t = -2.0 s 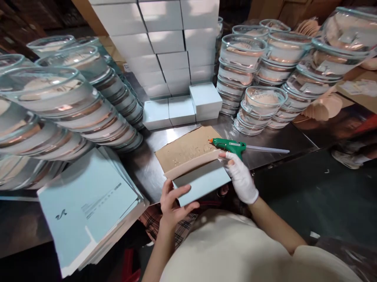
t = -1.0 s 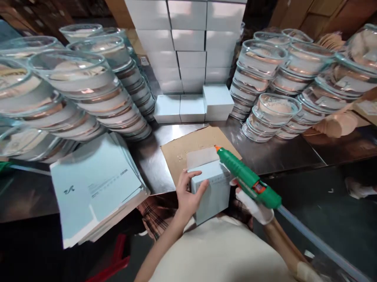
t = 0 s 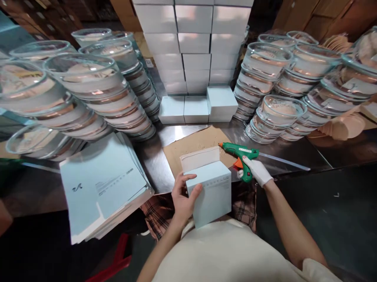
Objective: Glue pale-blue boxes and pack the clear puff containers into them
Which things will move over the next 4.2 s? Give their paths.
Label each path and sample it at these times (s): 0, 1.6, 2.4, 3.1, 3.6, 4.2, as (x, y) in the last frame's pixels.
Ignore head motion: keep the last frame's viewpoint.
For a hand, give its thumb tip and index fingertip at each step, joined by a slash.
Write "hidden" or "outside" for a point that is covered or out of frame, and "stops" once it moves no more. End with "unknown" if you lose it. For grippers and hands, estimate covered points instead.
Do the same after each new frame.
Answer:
pale-blue box: (209, 192) (196, 149) (195, 100) stops
pale-blue box: (103, 182) (103, 182) (92, 180) (200, 192) (190, 211) (196, 208)
left hand: (200, 182)/(195, 179) (160, 172)/(153, 153) (79, 190)/(55, 204) (182, 201)/(186, 193) (182, 205)/(190, 193) (196, 216)/(198, 193)
right hand: (240, 156)/(243, 165) (209, 160)/(207, 150) (197, 111)/(199, 99) (223, 171)/(219, 161) (215, 200)/(211, 198) unknown

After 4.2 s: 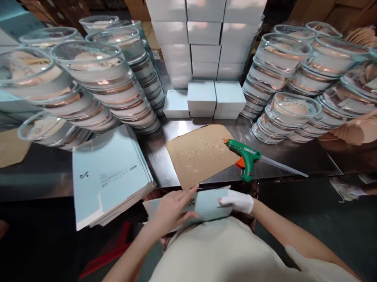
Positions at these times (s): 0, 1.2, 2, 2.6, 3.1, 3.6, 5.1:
green hot glue gun: (245, 154) (245, 154) (273, 166) (247, 175) (242, 153) (244, 151) (244, 151)
pale-blue box: (197, 205) (219, 190) (216, 189) (213, 189) (210, 192) (212, 198) (192, 162)
clear round puff container: (296, 108) (296, 108) (296, 108) (296, 108) (296, 108) (296, 108) (287, 106)
left hand: (196, 213)/(199, 190) (210, 204)/(204, 190) (211, 177)/(206, 171) (210, 180)/(204, 174) (200, 181)/(196, 175) (194, 179)/(186, 168) (194, 182)/(173, 164)

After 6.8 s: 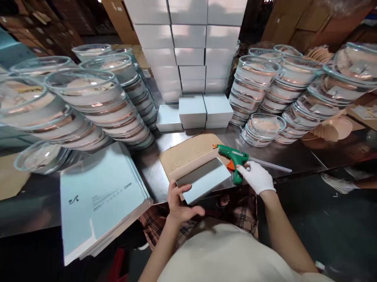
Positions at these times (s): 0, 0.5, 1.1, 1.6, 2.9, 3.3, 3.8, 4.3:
green hot glue gun: (234, 157) (252, 148) (231, 179) (235, 160) (230, 158) stops
pale-blue box: (201, 178) (211, 194) (214, 196) (209, 193) (189, 179) (158, 128) (163, 109) (165, 109)
pale-blue box: (101, 197) (101, 197) (101, 197) (101, 197) (101, 197) (101, 197) (101, 197) (52, 179)
left hand: (201, 207)/(189, 185) (204, 185)/(197, 180) (210, 185)/(202, 179) (202, 187)/(193, 181) (159, 169)/(159, 167) (144, 184)/(108, 163) (77, 215)/outside (81, 224)/(29, 217)
right hand: (237, 164)/(242, 166) (242, 165)/(245, 168) (229, 190)/(233, 189) (235, 161)/(235, 169) (210, 191)/(209, 186) (181, 150)/(180, 130) (166, 119)/(165, 109) (201, 170)/(196, 151)

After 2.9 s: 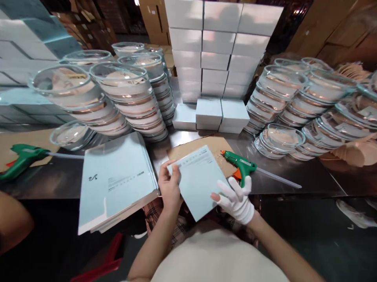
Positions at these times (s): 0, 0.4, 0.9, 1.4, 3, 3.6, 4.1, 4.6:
pale-blue box: (199, 180) (177, 127) (182, 109) stops
pale-blue box: (117, 178) (117, 178) (117, 178) (85, 157) (198, 218) (216, 192) (219, 201) (210, 206)
left hand: (173, 165)/(172, 163) (161, 177)/(130, 152) (101, 193)/(42, 183) (101, 202)/(62, 186) (193, 219)/(196, 195) (204, 214)/(199, 195) (212, 217)/(205, 199) (200, 198)/(196, 190)
right hand: (216, 196)/(216, 191) (194, 151)/(196, 132) (183, 119)/(184, 110) (211, 173)/(209, 154) (223, 225)/(214, 223) (228, 198)/(242, 176) (237, 192)/(243, 179) (243, 172)/(246, 178)

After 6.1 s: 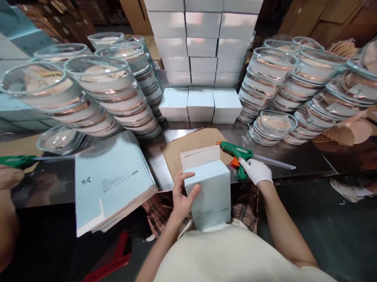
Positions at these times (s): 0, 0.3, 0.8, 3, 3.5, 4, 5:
green hot glue gun: (237, 154) (235, 150) (235, 150) (235, 150) (235, 150) (238, 152) (231, 172)
pale-blue box: (208, 192) (213, 196) (207, 200) (209, 167) (201, 173) (199, 171) (205, 187)
clear round puff container: (277, 124) (277, 124) (277, 124) (202, 173) hidden hidden hidden
left hand: (198, 184)/(194, 176) (201, 186)/(196, 178) (189, 183)/(190, 181) (185, 197)/(183, 170) (192, 193)/(188, 176) (196, 185)/(186, 175) (203, 179)/(195, 173)
right hand: (236, 157)/(241, 163) (219, 162)/(217, 157) (212, 184)/(205, 175) (233, 178)/(229, 152) (226, 166)/(232, 149) (239, 160)/(243, 163) (222, 184)/(226, 181)

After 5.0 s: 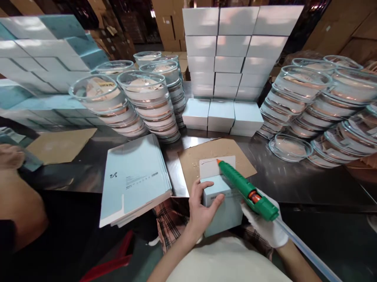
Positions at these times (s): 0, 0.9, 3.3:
green hot glue gun: (249, 190) (256, 167) (256, 167)
pale-blue box: (221, 202) (229, 206) (247, 106)
pale-blue box: (134, 177) (134, 177) (140, 170)
left hand: (220, 194)/(212, 186) (224, 196)/(215, 188) (119, 168)/(108, 168)
right hand: (240, 202)/(243, 199) (237, 178)/(231, 173) (274, 117)/(256, 123)

